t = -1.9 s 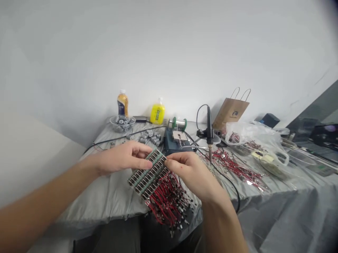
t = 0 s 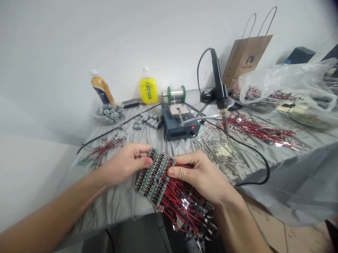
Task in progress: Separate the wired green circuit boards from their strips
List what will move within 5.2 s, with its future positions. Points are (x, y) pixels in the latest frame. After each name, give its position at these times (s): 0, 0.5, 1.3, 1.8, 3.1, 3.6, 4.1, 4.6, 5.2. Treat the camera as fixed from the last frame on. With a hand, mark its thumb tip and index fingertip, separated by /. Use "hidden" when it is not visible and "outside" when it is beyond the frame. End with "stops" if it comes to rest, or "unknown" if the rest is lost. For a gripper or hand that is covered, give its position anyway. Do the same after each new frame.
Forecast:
stack of green circuit board strips with red and black wires: (151, 172) (150, 172) (151, 174) (152, 174) (151, 176) (152, 173) (151, 170) (150, 177) (152, 182)
single green circuit board strip with red and black wires: (163, 182) (162, 182) (163, 183) (164, 183) (164, 184) (162, 181) (165, 177) (168, 189) (164, 204)
left hand: (160, 164)/(163, 164) (160, 164)/(164, 163) (159, 165)/(165, 163) (159, 166)/(165, 163) (158, 164)/(163, 166) (157, 162)/(164, 161) (157, 157)/(162, 159) (161, 161)/(160, 164) (162, 165)/(167, 163)
right hand: (164, 173)/(167, 182) (164, 175)/(167, 182) (165, 177)/(166, 181) (166, 176)/(168, 182) (166, 176)/(169, 178) (165, 175)/(168, 174) (170, 168)/(169, 158) (178, 181)/(177, 178) (175, 193)/(168, 184)

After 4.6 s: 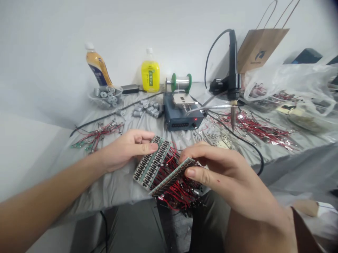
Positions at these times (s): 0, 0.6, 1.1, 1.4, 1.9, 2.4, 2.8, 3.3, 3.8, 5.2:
stack of green circuit board strips with red and black wires: (151, 164) (153, 169) (151, 172) (152, 171) (153, 166) (152, 173) (153, 170) (154, 174) (152, 175) (151, 169)
single green circuit board strip with red and black wires: (171, 177) (168, 191) (172, 195) (177, 193) (189, 212) (192, 219) (192, 220) (213, 247) (195, 233) hidden
left hand: (164, 149)/(162, 152) (165, 153)/(169, 151) (163, 157)/(164, 147) (162, 159)/(165, 156) (165, 154)/(170, 152) (162, 161)/(168, 160) (165, 157)/(169, 158) (163, 162)/(167, 163) (165, 156)/(167, 157) (163, 151)/(165, 149)
right hand: (183, 170)/(181, 167) (179, 181)/(173, 172) (186, 184)/(184, 169) (190, 185)/(184, 168) (208, 193)/(201, 178) (219, 208)/(209, 191) (220, 213)/(211, 203) (239, 240)/(223, 246) (239, 234)/(219, 247) unknown

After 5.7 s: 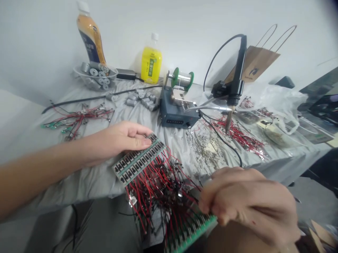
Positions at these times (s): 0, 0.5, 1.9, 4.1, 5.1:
stack of green circuit board strips with red and black wires: (139, 160) (139, 162) (140, 153) (140, 145) (138, 143)
single green circuit board strip with red and black wires: (192, 233) (208, 248) (193, 227) (238, 240) (208, 230)
left hand: (156, 143)/(158, 136) (157, 146)/(160, 142) (155, 138)/(158, 131) (152, 129)/(153, 134) (146, 140)/(154, 128)
right hand: (240, 238)/(222, 235) (230, 235)/(217, 234) (253, 239)/(236, 239) (256, 239)/(240, 230) (266, 229)/(259, 223)

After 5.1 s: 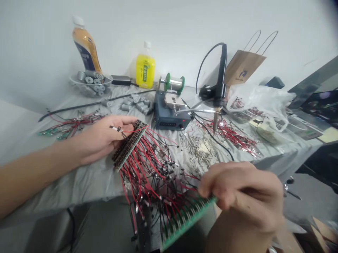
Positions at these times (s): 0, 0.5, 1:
single green circuit board strip with red and black wires: (188, 221) (223, 232) (188, 218)
left hand: (138, 142)/(146, 131) (143, 141)/(146, 135) (145, 132)/(149, 133)
right hand: (238, 217)/(230, 212) (254, 227)/(245, 215) (227, 213)/(218, 196)

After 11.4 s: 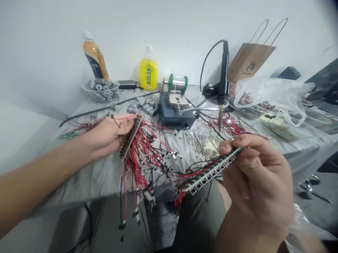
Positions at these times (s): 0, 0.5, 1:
single green circuit board strip with red and black wires: (212, 171) (195, 215) (204, 206)
right hand: (242, 146)/(238, 142) (239, 224)/(229, 219) (249, 204)/(236, 213)

